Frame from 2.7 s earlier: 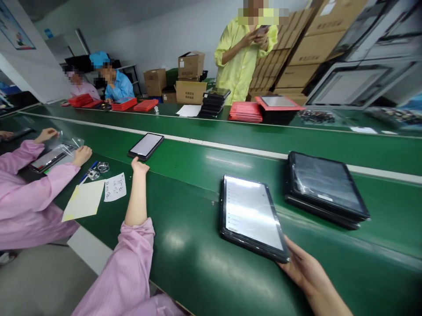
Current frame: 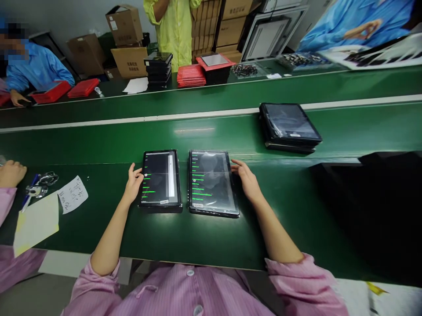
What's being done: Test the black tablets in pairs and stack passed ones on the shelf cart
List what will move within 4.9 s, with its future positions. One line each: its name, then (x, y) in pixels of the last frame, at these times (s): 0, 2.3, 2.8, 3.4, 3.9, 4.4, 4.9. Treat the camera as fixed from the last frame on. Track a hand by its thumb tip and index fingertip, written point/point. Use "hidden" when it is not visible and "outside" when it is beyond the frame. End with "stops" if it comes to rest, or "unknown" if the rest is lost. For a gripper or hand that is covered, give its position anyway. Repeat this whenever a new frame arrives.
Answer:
left hand: (143, 175)/(135, 164) (144, 176)/(141, 166) (124, 174)/(137, 174) (140, 179)/(147, 174) (146, 162)/(149, 156) (170, 155)/(171, 149) (163, 165)/(163, 169)

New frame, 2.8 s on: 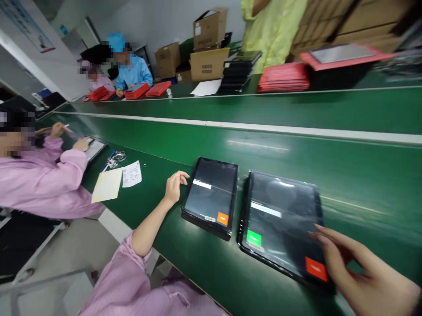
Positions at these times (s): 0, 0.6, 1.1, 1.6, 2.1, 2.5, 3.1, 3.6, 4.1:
left hand: (178, 174)/(188, 178) (191, 185)/(198, 181) (201, 169)/(204, 163) (231, 170)/(233, 163) (219, 178)/(216, 182) (215, 190)/(215, 184) (220, 187)/(215, 184) (223, 179)/(215, 183) (220, 182)/(210, 181)
right hand: (326, 239)/(321, 229) (301, 237)/(288, 219) (299, 225)/(289, 204) (327, 186)/(302, 174) (310, 203)/(287, 199) (312, 224)/(287, 216) (341, 227)/(301, 216) (355, 223)/(314, 214) (358, 221)/(317, 214)

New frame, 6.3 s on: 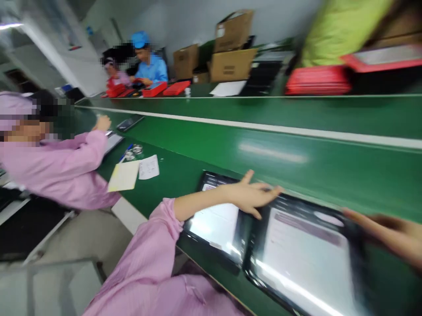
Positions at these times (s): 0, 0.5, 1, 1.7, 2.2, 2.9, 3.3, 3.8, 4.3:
left hand: (258, 212)/(285, 192) (257, 207)/(287, 185) (228, 196)/(231, 170) (232, 178)/(235, 179) (223, 211)/(248, 179) (223, 205)/(247, 204) (222, 204)/(245, 200) (222, 204)/(246, 199) (223, 206)/(250, 195)
right hand: (238, 166)/(235, 164) (324, 200)/(349, 211) (319, 211)/(340, 215) (343, 238)/(365, 217) (321, 252)/(363, 232) (348, 261)/(352, 254) (347, 260)/(350, 243) stops

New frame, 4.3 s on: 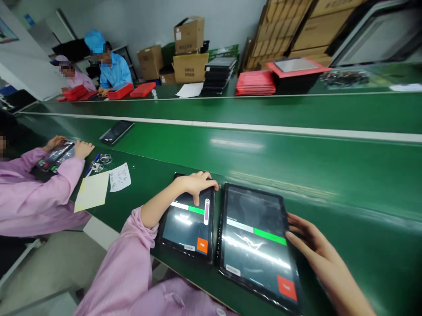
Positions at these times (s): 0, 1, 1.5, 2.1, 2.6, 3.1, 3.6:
left hand: (195, 205)/(216, 190) (198, 201)/(219, 181) (164, 197)/(164, 185) (162, 221)/(159, 203) stops
right hand: (285, 229)/(286, 216) (284, 230)/(286, 215) (288, 237)/(287, 222) (241, 273)/(236, 259) (244, 290)/(233, 279) (299, 288)/(257, 264) (266, 276)/(248, 268)

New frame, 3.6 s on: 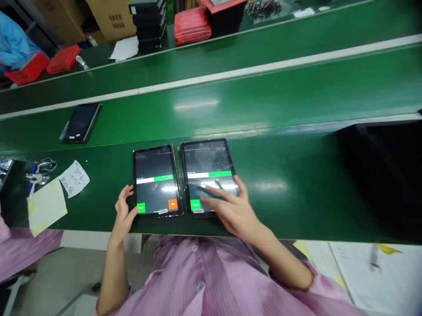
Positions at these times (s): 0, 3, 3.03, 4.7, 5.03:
black tablet: (210, 176) (203, 191) (200, 191) (192, 107) (192, 107)
black tablet: (80, 122) (80, 122) (80, 122) (130, 119) (134, 112)
left hand: (135, 203)/(126, 185) (131, 186)/(140, 165) (121, 187)/(131, 168) (114, 130)/(119, 123) (117, 119)/(124, 119)
right hand: (218, 204)/(205, 205) (210, 168)/(205, 174) (210, 168)/(205, 174) (193, 141)/(206, 121) (189, 145)/(193, 130)

